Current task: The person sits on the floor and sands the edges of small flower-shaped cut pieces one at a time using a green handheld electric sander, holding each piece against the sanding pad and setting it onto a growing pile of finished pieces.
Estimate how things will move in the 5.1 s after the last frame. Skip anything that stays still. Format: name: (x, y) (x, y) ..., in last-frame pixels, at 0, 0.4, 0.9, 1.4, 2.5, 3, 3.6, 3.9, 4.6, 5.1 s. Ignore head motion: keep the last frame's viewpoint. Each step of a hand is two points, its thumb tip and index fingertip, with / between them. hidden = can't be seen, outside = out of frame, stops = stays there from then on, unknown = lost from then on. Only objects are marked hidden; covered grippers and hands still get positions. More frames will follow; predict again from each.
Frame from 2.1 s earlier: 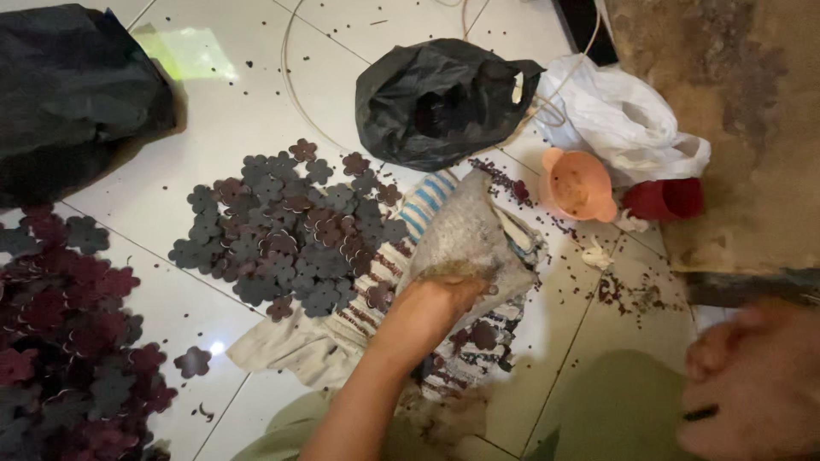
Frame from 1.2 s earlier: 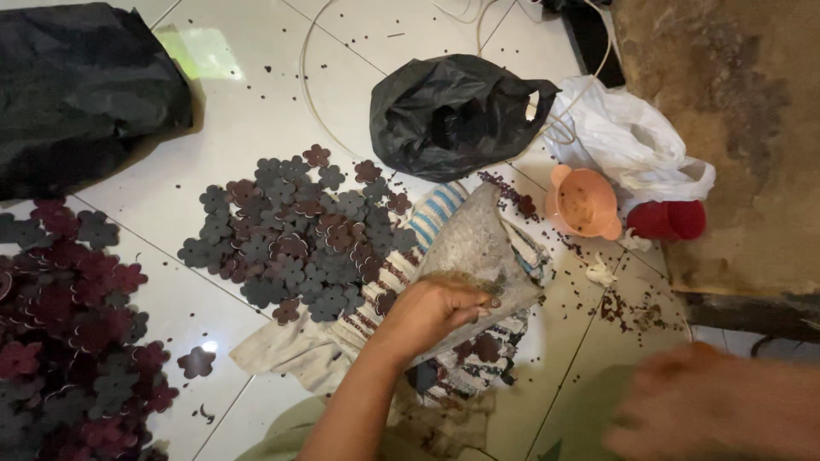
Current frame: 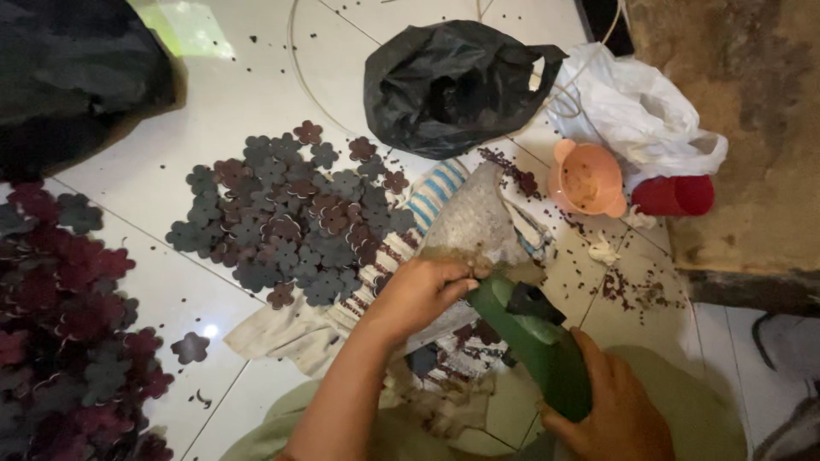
green plastic shoe last: (536, 341) (569, 306) (516, 257) (504, 243) (498, 226) (498, 227) (521, 224) (554, 240) (649, 284) (740, 326)
thin metal hole punch: (477, 273) (470, 264) (398, 215) (380, 201) (447, 254) (450, 256) hidden hidden hidden hidden
dark leather flower cutout: hidden (474, 294) (474, 294) (425, 296) (460, 285) stops
left hand: (474, 286)/(464, 285) (466, 283)/(473, 255) (396, 234)/(394, 222) (370, 205)/(383, 194) (458, 271)/(464, 266) (460, 273)/(467, 270) (467, 291)/(474, 283) (469, 290)/(477, 275) stops
right hand: (548, 415)/(579, 334) (555, 373)/(598, 322) (513, 319)/(563, 260) (439, 307)/(432, 275) (517, 268)/(535, 227) (519, 266)/(536, 227) (519, 296)/(564, 235) (704, 356)/(787, 276) (724, 363)/(815, 280) (654, 343)/(719, 289)

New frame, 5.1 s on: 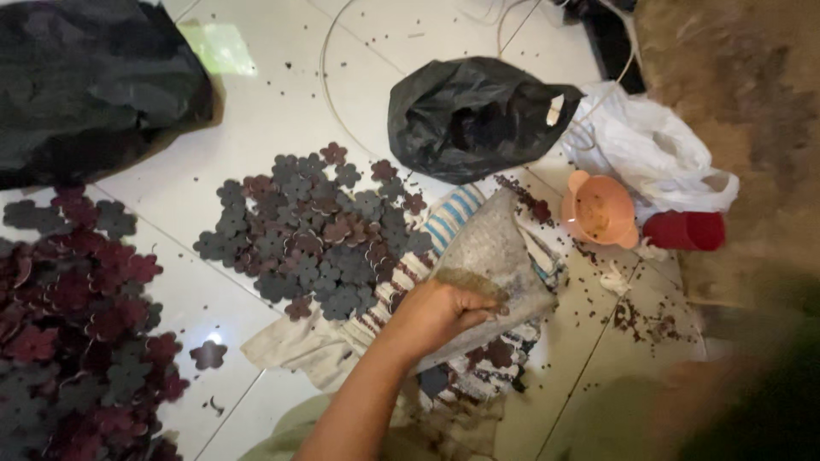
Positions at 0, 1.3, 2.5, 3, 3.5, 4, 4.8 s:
green plastic shoe last: (775, 378) (556, 340) (508, 256) (508, 256) (509, 257) (506, 258) (743, 374)
thin metal hole punch: hidden (473, 294) (372, 226) (445, 261) (461, 288) (465, 289) hidden
left hand: (489, 321)/(494, 306) (470, 309)/(473, 287) (382, 222)/(388, 204) (456, 276)/(465, 254) (470, 306)/(477, 301) (469, 303)/(477, 299) (472, 319)/(490, 310)
right hand: (683, 389)/(749, 335) (548, 408)/(585, 347) (398, 311)/(396, 298) (479, 318)/(480, 304) (528, 301)/(553, 255) (527, 305)/(547, 266) (662, 376)/(698, 300)

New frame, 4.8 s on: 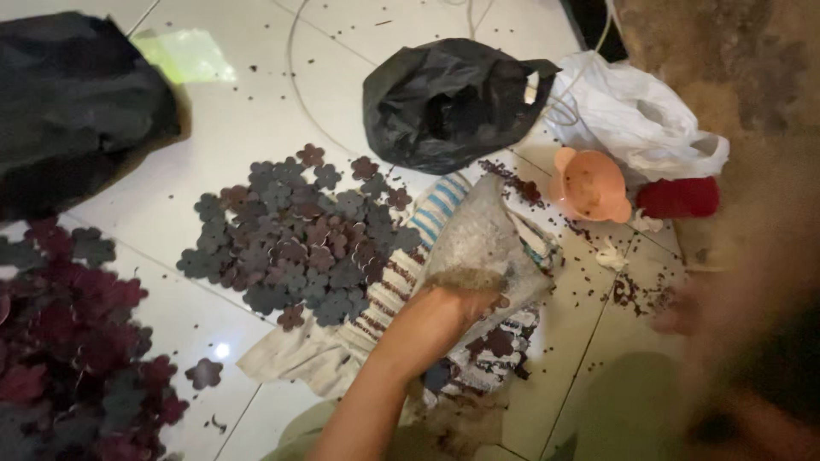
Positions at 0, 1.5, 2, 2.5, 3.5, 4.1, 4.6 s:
green plastic shoe last: (775, 359) hidden (558, 351) (548, 332) (496, 247) (496, 247) (491, 239)
thin metal hole punch: hidden hidden hidden (453, 263) (338, 221) (423, 242) (459, 270)
dark leather flower cutout: (437, 375) (437, 375) (437, 375) (437, 375) (431, 376) (501, 321) (477, 305)
left hand: (472, 313)/(490, 302) (480, 317)/(493, 303) (475, 311)/(474, 304) (451, 279)/(447, 270) (353, 220)/(356, 218) (437, 255)/(445, 241) (472, 282)/(483, 275)
right hand: (682, 362)/(713, 273) (738, 415)/(792, 324) (566, 413)/(599, 337) (550, 394)/(581, 337) (441, 385)/(440, 362) (484, 325)/(492, 317) (523, 301)/(530, 282)

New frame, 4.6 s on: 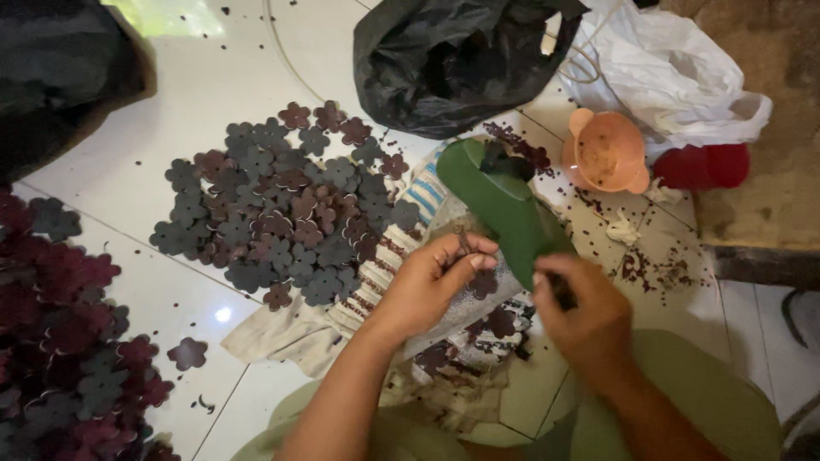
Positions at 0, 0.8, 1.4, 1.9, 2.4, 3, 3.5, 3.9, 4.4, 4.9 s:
green plastic shoe last: (504, 211) (509, 210) (503, 202) (580, 256) (666, 317) (588, 309) (572, 295) (548, 331) (552, 261) (501, 215)
thin metal hole punch: (464, 246) (473, 254) hidden hidden hidden hidden hidden hidden (478, 267) (423, 229)
left hand: (479, 260)/(492, 252) (484, 269)/(496, 263) (496, 292)/(510, 277) (500, 292)/(511, 277) (500, 290)/(511, 277) (495, 293)/(505, 279) (495, 291)/(500, 277) (489, 277)/(491, 268) (472, 280)/(476, 256) (418, 246)/(416, 231)
right hand: (537, 282)/(545, 261) (546, 261)/(556, 217) (504, 265)/(547, 197) (710, 364)/(814, 301) (616, 344)/(673, 292) (579, 374)/(620, 308) (570, 371)/(590, 307) (560, 388)/(599, 315) (547, 325)/(596, 270) (491, 295)/(505, 279)

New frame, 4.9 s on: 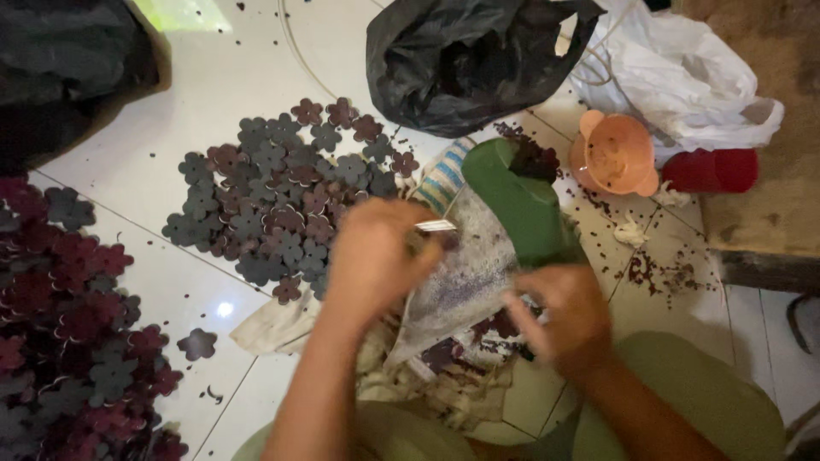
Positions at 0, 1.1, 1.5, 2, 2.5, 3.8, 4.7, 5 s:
green plastic shoe last: (519, 205) (519, 205) (522, 212) (523, 212) (516, 206) (563, 312) (574, 322) (546, 334)
thin metal hole punch: (434, 227) (453, 233) (470, 246) (475, 250) hidden hidden hidden hidden
left hand: (430, 244)/(427, 228) (462, 241)/(479, 222) (481, 262)/(494, 252) (486, 268)/(501, 257) (486, 288)/(506, 275) (492, 291)/(506, 277) (487, 284)/(496, 269) (479, 266)/(495, 257)
right hand: (503, 296)/(518, 280) (484, 297)/(484, 280) (550, 263)/(558, 238) (556, 253)/(565, 220) (511, 275)/(558, 208) (556, 378)/(607, 301) (569, 384)/(618, 327) (554, 398)/(595, 323)

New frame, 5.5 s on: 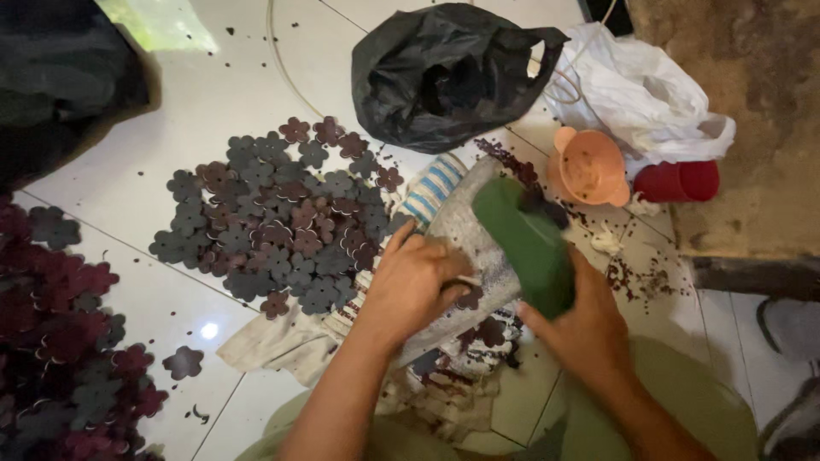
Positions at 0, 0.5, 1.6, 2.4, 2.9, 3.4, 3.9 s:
green plastic shoe last: (527, 246) (512, 227) (512, 227) (499, 216) (498, 216) (496, 215) hidden
thin metal hole punch: (466, 279) (444, 253) (332, 183) (452, 254) (457, 258) hidden hidden
left hand: (461, 295)/(467, 279) (437, 265)/(441, 249) (342, 191)/(349, 181) (469, 267)/(479, 263) (471, 272)/(482, 269) (485, 294)/(494, 284) (483, 302)/(496, 289)
right hand: (524, 311)/(573, 250) (468, 334)/(478, 324) (474, 306)/(478, 298) (514, 265)/(541, 218) (512, 266)/(542, 220) (493, 279)/(540, 214) (603, 336)/(727, 299)

